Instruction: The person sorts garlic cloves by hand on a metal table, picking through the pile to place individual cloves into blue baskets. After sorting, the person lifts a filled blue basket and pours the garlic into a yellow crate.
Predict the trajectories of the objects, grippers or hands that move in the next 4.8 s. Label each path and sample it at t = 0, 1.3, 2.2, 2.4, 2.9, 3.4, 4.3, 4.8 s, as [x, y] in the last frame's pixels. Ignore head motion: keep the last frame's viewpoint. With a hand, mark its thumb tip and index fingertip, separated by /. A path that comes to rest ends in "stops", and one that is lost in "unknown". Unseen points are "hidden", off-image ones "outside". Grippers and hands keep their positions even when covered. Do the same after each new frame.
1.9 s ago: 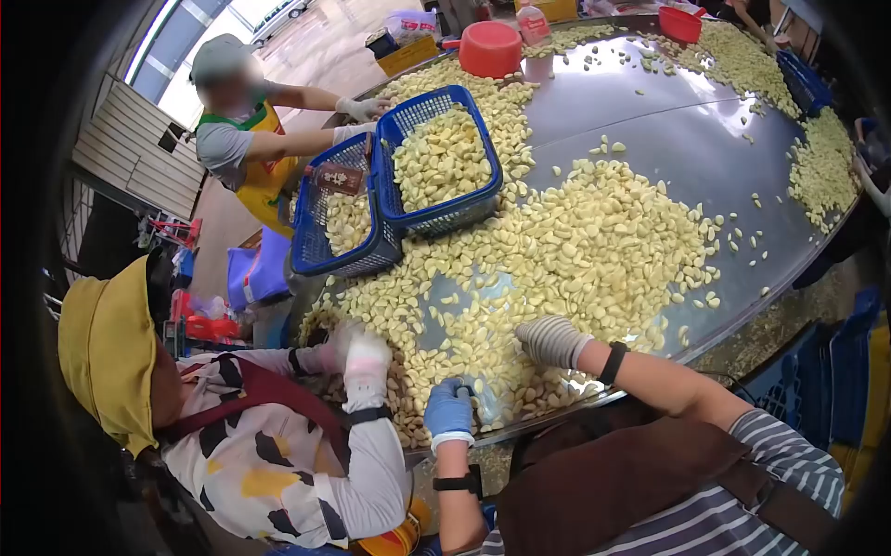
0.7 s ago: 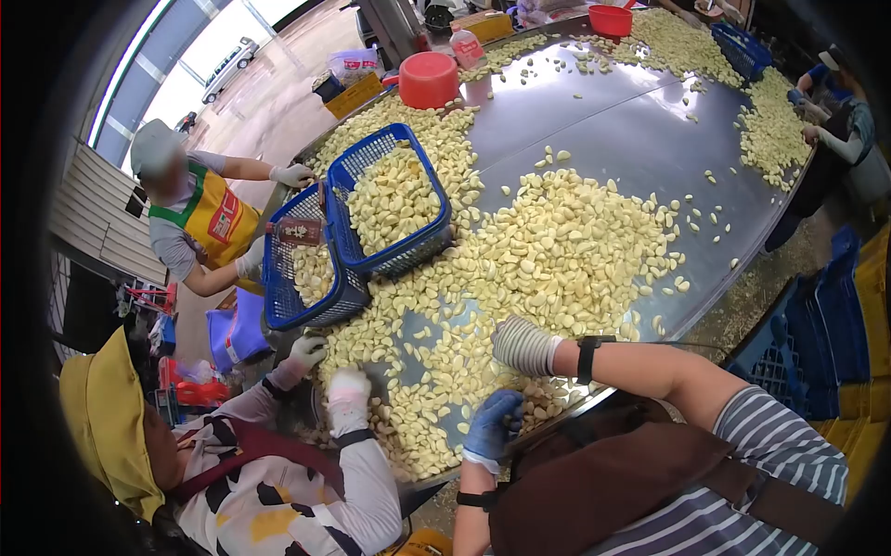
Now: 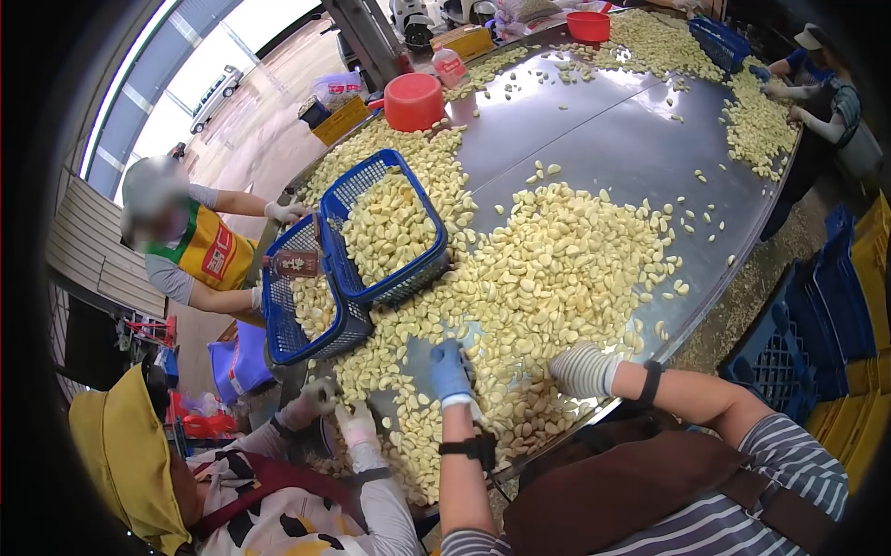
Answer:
handful of peeled garlic cloves: [496, 406] [504, 353] [587, 357] [590, 359] [527, 388] [469, 410] [490, 435] [484, 431]
left hand: [452, 343]/[453, 343] [498, 327]/[504, 318] [581, 330]/[596, 336] [588, 336]/[600, 335] [569, 357]/[570, 360] [455, 393]/[466, 386] [489, 414]/[492, 412] [481, 412]/[486, 408]
right hand: [563, 385]/[568, 371] [598, 323]/[597, 319] [611, 340]/[602, 332] [626, 328]/[619, 319] [606, 328]/[606, 319] [589, 340]/[587, 334] [527, 382]/[523, 375] [529, 408]/[530, 402]

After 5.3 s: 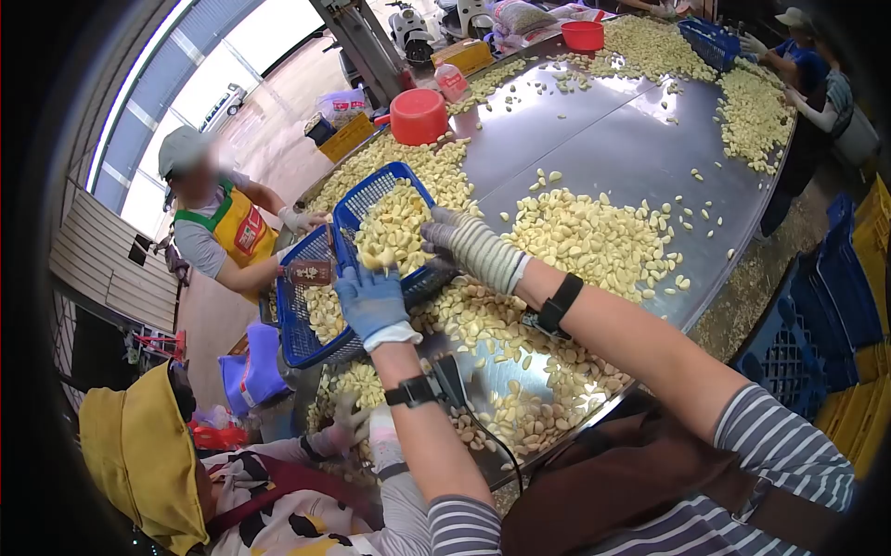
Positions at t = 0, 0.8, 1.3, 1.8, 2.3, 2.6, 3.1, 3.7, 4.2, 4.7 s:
handful of peeled garlic cloves: hidden hidden hidden hidden hidden hidden hidden [493, 387] [460, 437] [470, 435]
left hand: [334, 280]/[350, 257] [431, 394]/[411, 380] [491, 455]/[489, 449] [498, 371]/[500, 366] [504, 376]/[503, 366] [492, 385]/[485, 383] [473, 363]/[468, 362] [497, 378]/[502, 382] [449, 422]/[452, 416] [505, 427]/[495, 420]
right hand: [426, 232]/[424, 228] [521, 456]/[501, 436] [529, 366]/[523, 360] [537, 421]/[536, 419] [523, 372]/[522, 370] [527, 380]/[525, 377] [542, 359]/[539, 354] [535, 353]/[531, 351] [542, 391]/[533, 372] [532, 417]/[532, 411]

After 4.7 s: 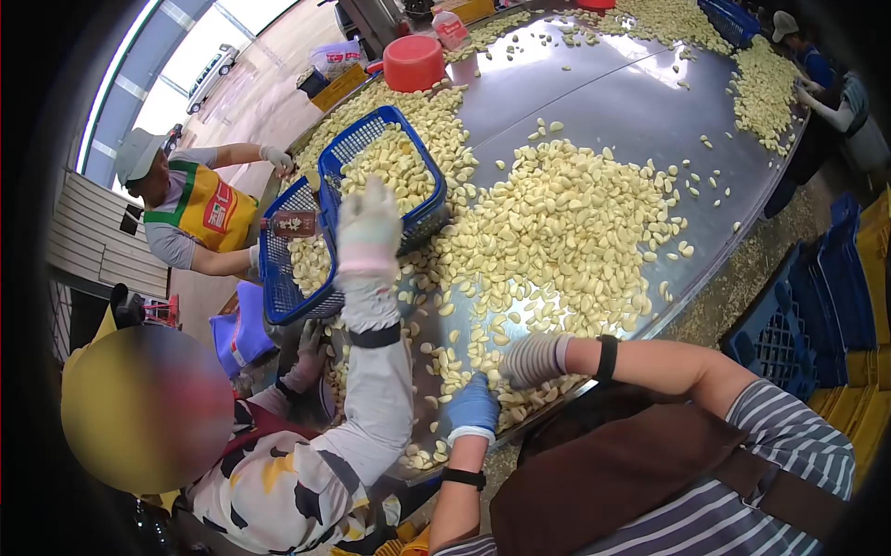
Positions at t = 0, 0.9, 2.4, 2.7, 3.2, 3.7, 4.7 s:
handful of peeled garlic cloves: [456, 398] [478, 395] hidden hidden hidden [394, 226] hidden
left hand: [493, 390]/[483, 382] [475, 388]/[485, 379] [444, 387]/[439, 384] [485, 346]/[477, 337] [404, 311]/[405, 304] [395, 230]/[386, 224] [483, 284]/[488, 275]
right hand: [522, 381]/[522, 374] [568, 332]/[565, 325] [531, 302]/[529, 297] [445, 238]/[446, 242] [598, 298]/[600, 287] [560, 269]/[558, 265] [550, 281]/[552, 277]

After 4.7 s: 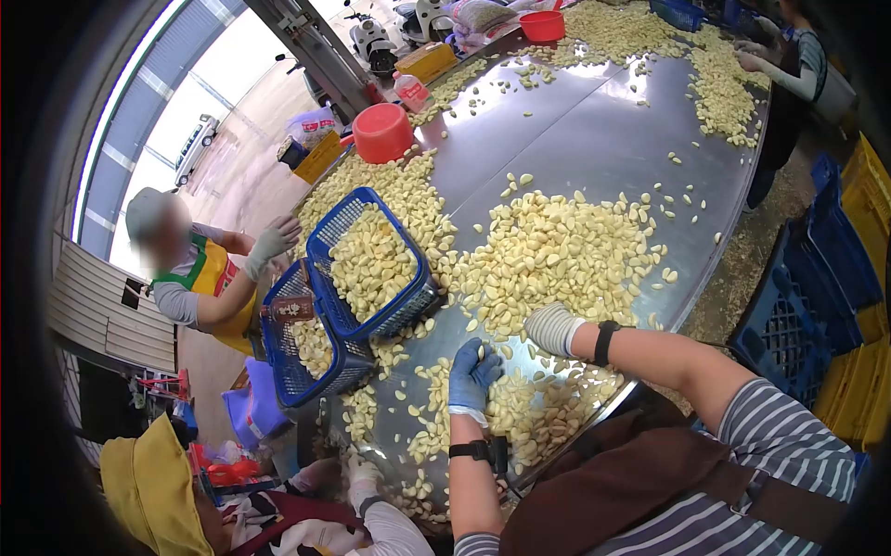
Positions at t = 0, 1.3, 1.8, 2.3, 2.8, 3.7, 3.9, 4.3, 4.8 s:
left hand: [476, 351]/[480, 342] [427, 318]/[417, 307] [499, 373]/[486, 361] [536, 355]/[533, 340] [563, 427]/[564, 408] [471, 388]/[471, 382] [459, 398]/[459, 384] [459, 401]/[455, 382] [551, 377]/[529, 356]
right hand: [540, 336]/[542, 332] [483, 304]/[484, 309] [523, 248]/[523, 231] [541, 376]/[539, 335] [499, 328]/[499, 326] [518, 333]/[514, 326] [487, 347]/[483, 343] [511, 355]/[509, 353] [529, 378]/[545, 377]

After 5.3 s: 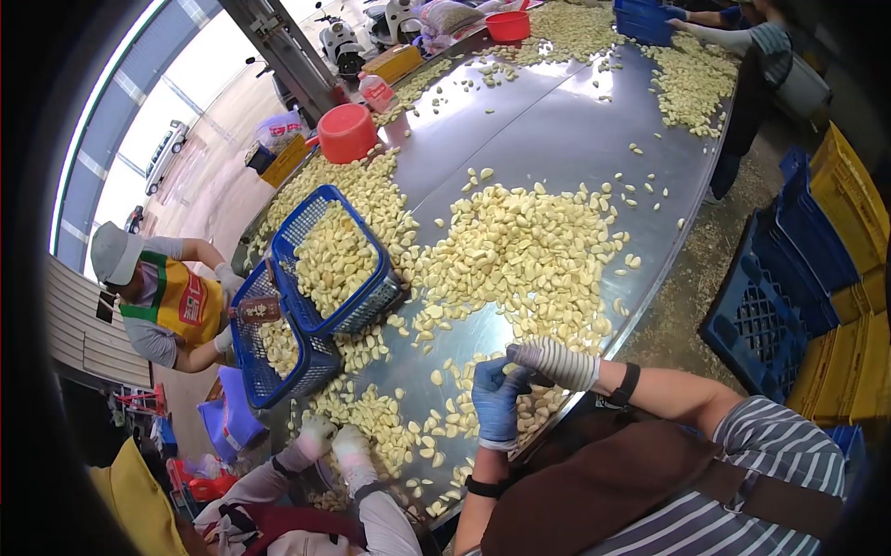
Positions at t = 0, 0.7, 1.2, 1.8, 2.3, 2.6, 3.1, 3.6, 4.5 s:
left hand: [519, 367]/[510, 362] [548, 347]/[546, 347] [600, 343]/[602, 328] [508, 374]/[503, 372] [535, 374]/[531, 374] [506, 396]/[497, 396] [496, 340]/[495, 327] [390, 277]/[393, 272] [481, 305]/[472, 294]
right hand: [509, 351]/[523, 375] [573, 303]/[573, 328] [618, 289]/[614, 272] [592, 302]/[595, 270] [572, 329]/[569, 327] [567, 314]/[559, 309] [572, 341]/[564, 338] [566, 343]/[561, 339] [544, 221]/[548, 197]

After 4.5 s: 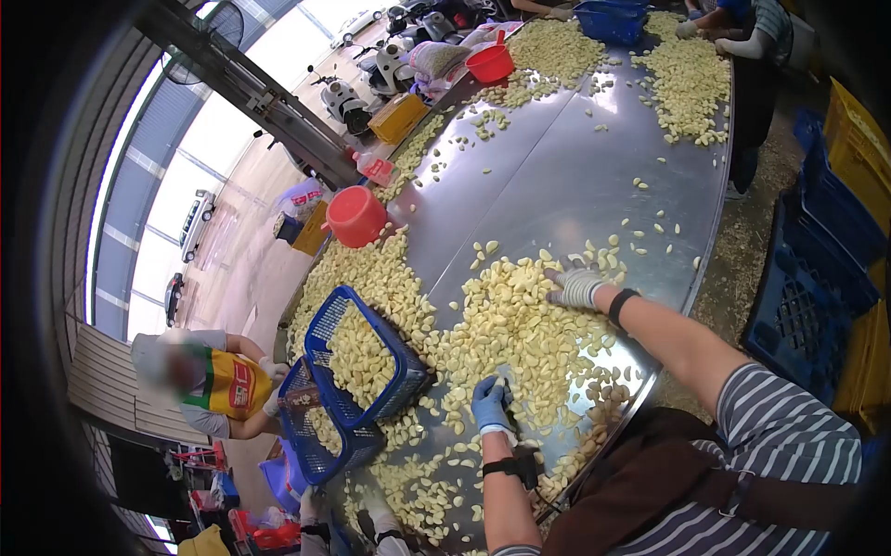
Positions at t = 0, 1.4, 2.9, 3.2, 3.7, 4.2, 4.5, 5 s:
left hand: [501, 384]/[492, 374] [592, 407]/[577, 381] [504, 443]/[513, 442] [446, 505]/[450, 507] [430, 516]/[424, 516] [415, 518]/[418, 512] [447, 492]/[439, 486] [448, 490]/[443, 489]
right hand: [548, 298]/[551, 268] [583, 365]/[585, 316] [508, 443]/[497, 441] [642, 431]/[639, 421] [528, 472]/[534, 458] [496, 482]/[497, 471] [599, 400]/[603, 375] [554, 462]/[556, 431]

